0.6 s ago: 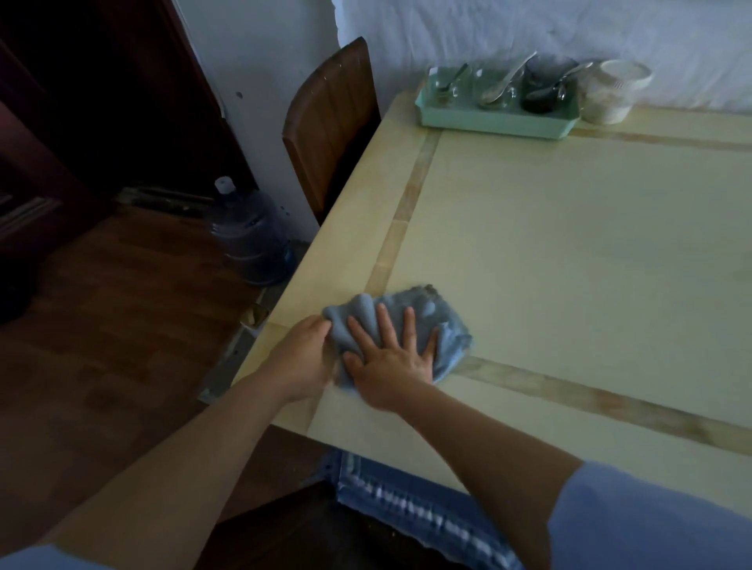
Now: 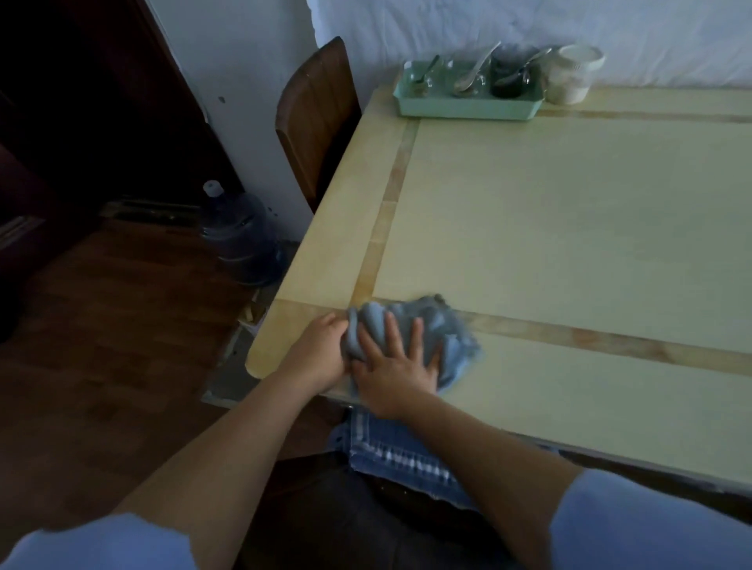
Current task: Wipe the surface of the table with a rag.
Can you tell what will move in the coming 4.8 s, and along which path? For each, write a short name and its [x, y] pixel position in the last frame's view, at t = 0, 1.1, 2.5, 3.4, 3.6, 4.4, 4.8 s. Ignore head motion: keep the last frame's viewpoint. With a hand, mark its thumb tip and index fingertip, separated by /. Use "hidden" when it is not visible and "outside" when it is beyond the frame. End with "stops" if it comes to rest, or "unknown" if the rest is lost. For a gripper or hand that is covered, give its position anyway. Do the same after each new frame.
blue-gray rag: [410, 338] [450, 202] [394, 153] [393, 216] [363, 246] [361, 314] [384, 346]
left hand: [356, 344]/[353, 315] [407, 261]/[387, 209] [414, 212]/[393, 175] [366, 264]/[354, 250] [339, 296]/[316, 274] [314, 325]/[308, 311] [332, 385]/[322, 319]
right hand: [356, 354]/[359, 317] [409, 209]/[413, 188] [366, 161]/[361, 150] [357, 229]/[353, 208] [332, 267]/[319, 246] [315, 345]/[306, 310] [344, 378]/[331, 341]

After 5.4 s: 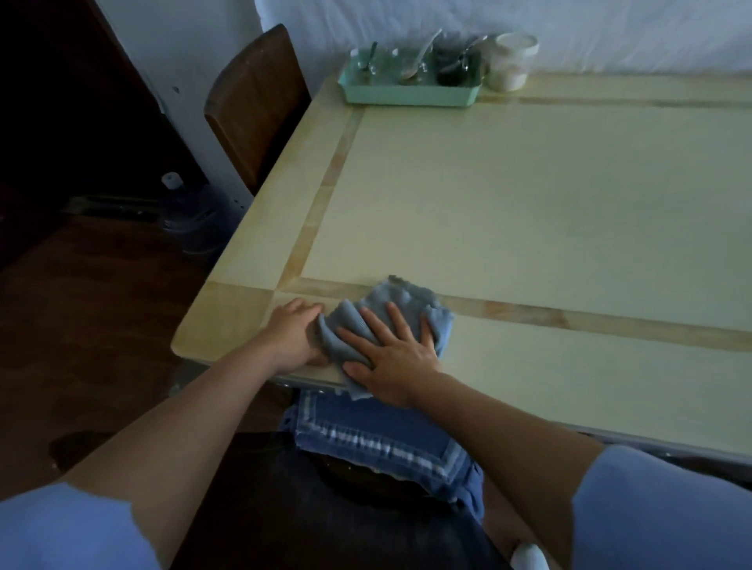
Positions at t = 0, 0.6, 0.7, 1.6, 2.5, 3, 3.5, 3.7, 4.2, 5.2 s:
blue-gray rag: [387, 331] [484, 337] [503, 344] outside outside outside outside outside outside outside
left hand: [334, 359]/[324, 305] [409, 354]/[399, 292] [435, 361]/[422, 298] [637, 356]/[635, 300] outside outside outside outside outside outside
right hand: [345, 358]/[338, 321] [433, 361]/[432, 318] [460, 367]/[454, 325] outside outside outside outside outside outside outside

